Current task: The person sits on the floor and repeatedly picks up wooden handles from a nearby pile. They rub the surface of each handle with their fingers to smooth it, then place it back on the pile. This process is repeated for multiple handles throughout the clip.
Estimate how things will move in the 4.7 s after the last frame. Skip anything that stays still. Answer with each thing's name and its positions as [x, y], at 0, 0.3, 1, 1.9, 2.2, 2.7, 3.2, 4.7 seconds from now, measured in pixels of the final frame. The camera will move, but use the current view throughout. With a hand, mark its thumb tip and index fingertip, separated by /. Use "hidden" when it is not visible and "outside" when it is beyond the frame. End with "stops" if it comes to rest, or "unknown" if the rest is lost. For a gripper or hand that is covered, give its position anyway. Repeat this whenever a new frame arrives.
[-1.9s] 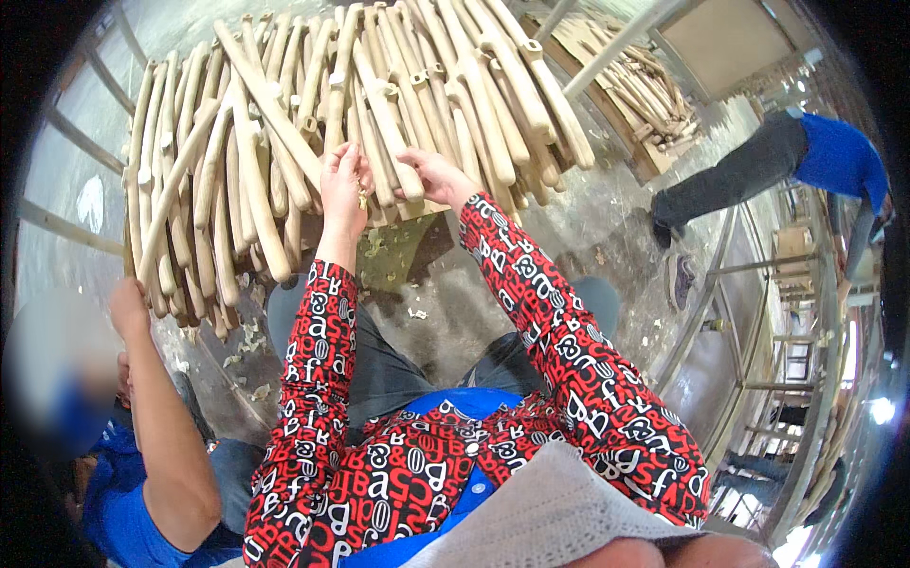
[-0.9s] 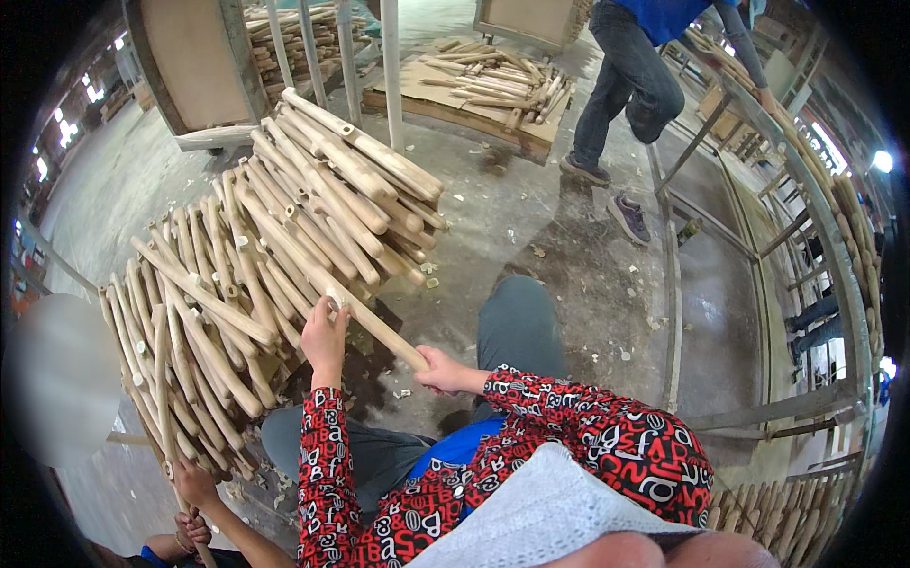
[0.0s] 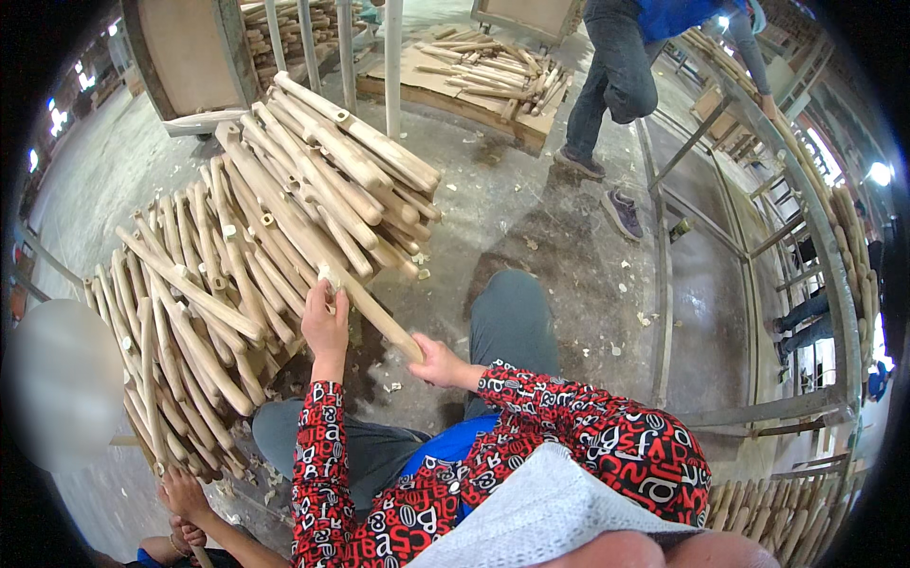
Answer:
wooden handle: [310, 251] [332, 255] [309, 271] [298, 291] [298, 286] [284, 294] [309, 231] [633, 153]
left hand: [341, 291]/[328, 281] [344, 282]/[349, 280] [312, 302]/[304, 291] [312, 316]/[309, 317] [318, 312]/[316, 317] [306, 319]/[306, 315] [297, 303]/[302, 305] [326, 308]/[321, 308]
right hand: [408, 367]/[406, 347] [418, 358]/[416, 338] [400, 371]/[396, 355] [423, 345]/[425, 327] [423, 342]/[426, 323] [427, 334]/[428, 317] [422, 324]/[433, 306] [615, 182]/[612, 192]

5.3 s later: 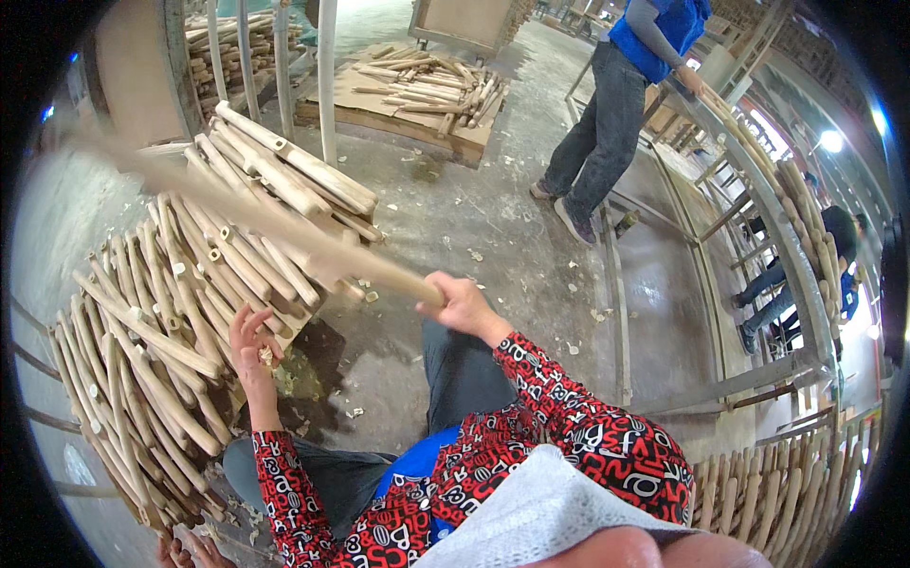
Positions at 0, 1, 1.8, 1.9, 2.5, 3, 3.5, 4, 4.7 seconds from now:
wooden handle: [277, 224] [259, 297] [224, 306] [222, 301] [226, 305] [269, 304] [282, 290] [266, 319] [253, 309]
left hand: [246, 336]/[245, 304] [260, 326]/[258, 323] [244, 323]/[250, 322] [245, 322]/[251, 320] [241, 327]/[242, 320] [269, 328]/[264, 302] [295, 313]/[257, 287] [265, 320]/[261, 312] [259, 320]/[261, 323]
right hand: [422, 309]/[425, 287] [369, 358]/[373, 338] [369, 361]/[373, 338] [368, 361]/[372, 338] [366, 378]/[364, 354] [376, 364]/[366, 387] [384, 360]/[379, 381] [371, 381]/[370, 396] [357, 383]/[358, 389]

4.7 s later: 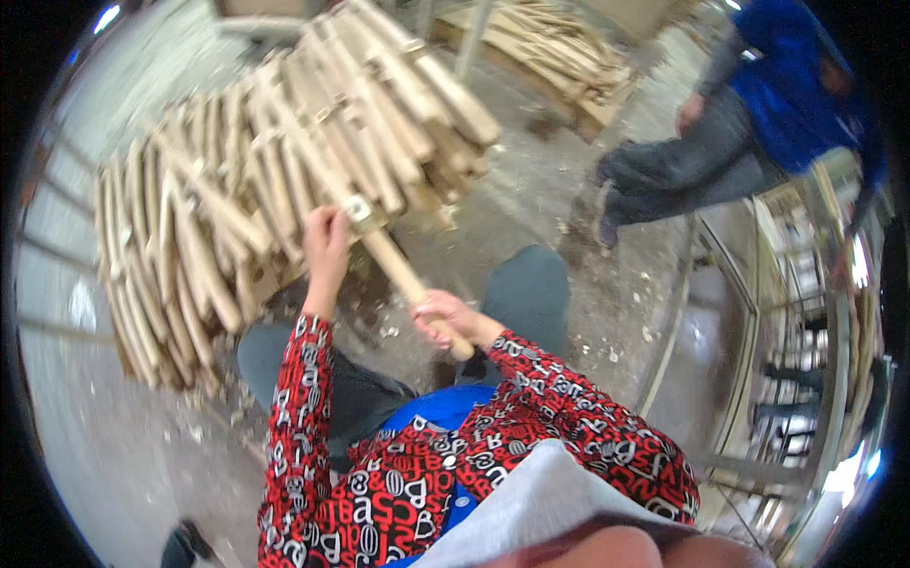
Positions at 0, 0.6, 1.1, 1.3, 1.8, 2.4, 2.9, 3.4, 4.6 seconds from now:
wooden handle: [348, 202] [362, 209] [377, 202] [377, 198] [358, 214] [368, 208] [381, 200] [368, 210] [376, 208]
bunch of tape scraps: hidden [357, 247] [365, 253] [368, 256] [314, 239] [334, 230] [352, 222] hidden [355, 227]
left hand: [350, 214]/[349, 218] [353, 214]/[352, 212] [377, 223]/[372, 228] [375, 221]/[377, 227] [297, 208]/[299, 208] [322, 206]/[321, 213] [365, 218]/[356, 214] [359, 229]/[353, 226] [371, 226]/[362, 213]
right hand: [423, 309]/[420, 315] [422, 310]/[420, 310] [418, 309]/[421, 301] [423, 301]/[431, 290] [421, 308]/[430, 290] [426, 309]/[430, 298] [431, 308]/[430, 297] [434, 308]/[441, 289] [439, 320]/[434, 307]

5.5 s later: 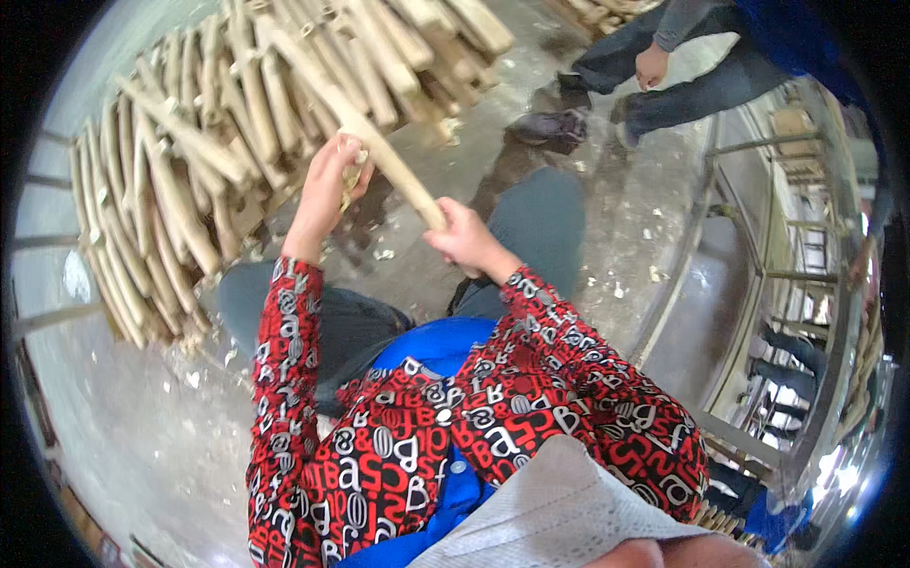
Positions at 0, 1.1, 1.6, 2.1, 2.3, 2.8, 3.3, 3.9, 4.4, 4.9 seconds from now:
wooden handle: [358, 128] [340, 151] [368, 146] [374, 144] [388, 147] [399, 151] [390, 143] [353, 148] [354, 141] [362, 141]
left hand: [346, 144]/[355, 156] [334, 139]/[336, 119] [343, 142]/[337, 138] [343, 141]/[339, 135] [355, 141]/[354, 131] [350, 153]/[370, 134] [366, 126]/[367, 117] [325, 121]/[337, 125] [356, 162]/[344, 178] [349, 169]/[344, 179]
right hand: [424, 234]/[425, 215] [424, 250]/[422, 249] [423, 247]/[426, 246] [421, 244]/[425, 243] [435, 248]/[437, 248] [439, 251]/[440, 250] [451, 244]/[439, 246] [429, 254]/[431, 243] [423, 259]/[436, 242] [425, 265]/[437, 243]

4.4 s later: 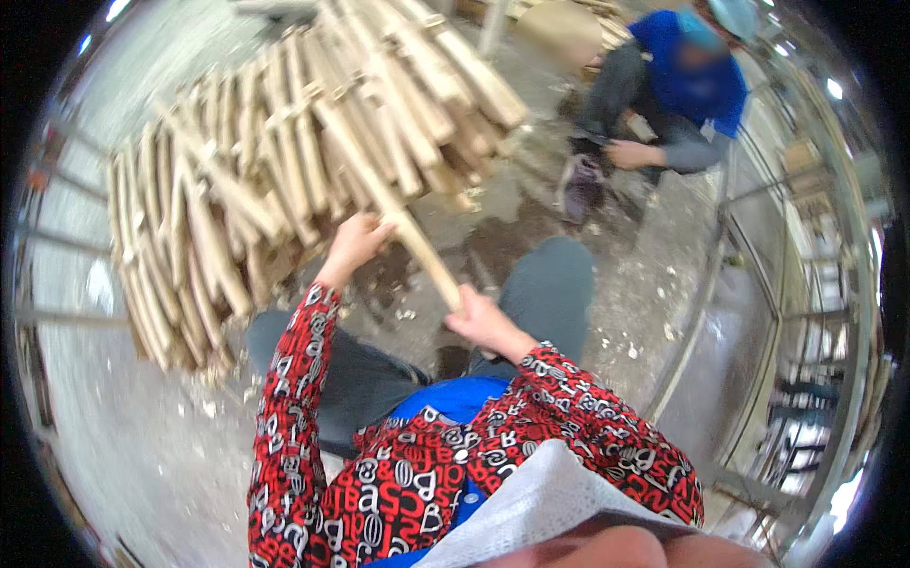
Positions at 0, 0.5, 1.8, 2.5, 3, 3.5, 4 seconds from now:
wooden handle: [390, 207] [395, 208] [385, 144] [421, 27] [444, 47] stops
wooden handle: [301, 135] [301, 135] [301, 135] [301, 135] [309, 117] [310, 147] [354, 171]
bunch of tape scraps: hidden hidden [293, 236] [286, 225] [287, 224] [302, 217] hidden
left hand: [391, 225]/[380, 238] [385, 231]/[380, 239] [276, 203]/[283, 200] [260, 190]/[251, 179] [246, 190]/[255, 178] [287, 182]/[295, 178] [360, 200]/[356, 206]
right hand: [448, 317]/[461, 302] [450, 322]/[461, 304] [438, 197]/[436, 151] [451, 59]/[454, 41] [312, 191]/[320, 156] [372, 198]/[367, 182] [412, 297]/[409, 270]

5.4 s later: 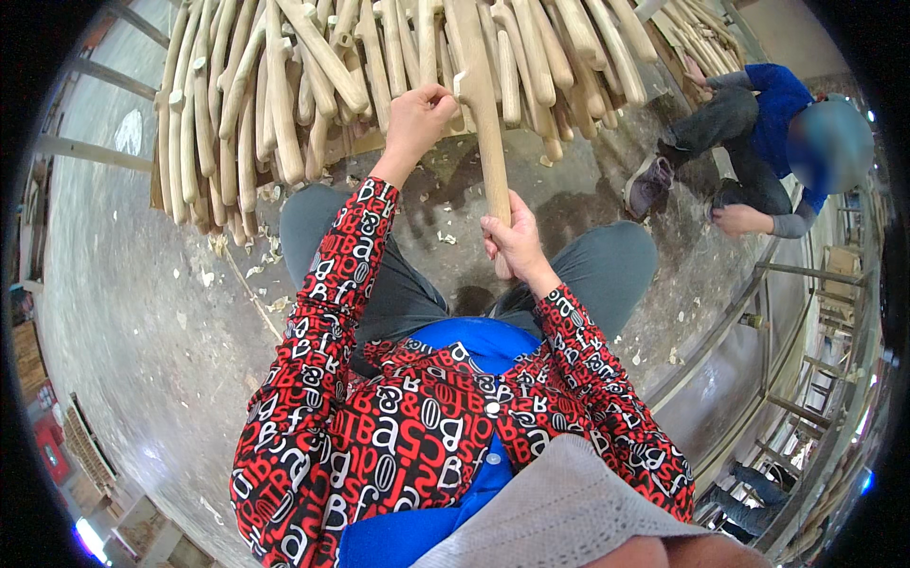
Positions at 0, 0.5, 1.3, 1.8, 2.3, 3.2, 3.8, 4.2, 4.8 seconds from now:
wooden handle: [478, 82] [483, 80] [492, 81] [459, 95] [484, 99] [484, 100] [486, 100] [500, 102] [487, 105]
left hand: [448, 95]/[452, 102] [474, 99]/[460, 100] [481, 98]/[477, 95] [402, 70]/[407, 70] [459, 97]/[457, 96] [459, 108]/[456, 106] [451, 107]/[453, 97] [474, 110]/[474, 94] [466, 109]/[466, 102]
right hand: [483, 219]/[486, 192] [485, 221]/[490, 197] [517, 215]/[487, 188] [521, 234]/[484, 210] [497, 247]/[501, 213] [503, 250]/[507, 212] [510, 244]/[519, 206] [515, 249]/[518, 215] [517, 249]/[522, 214]

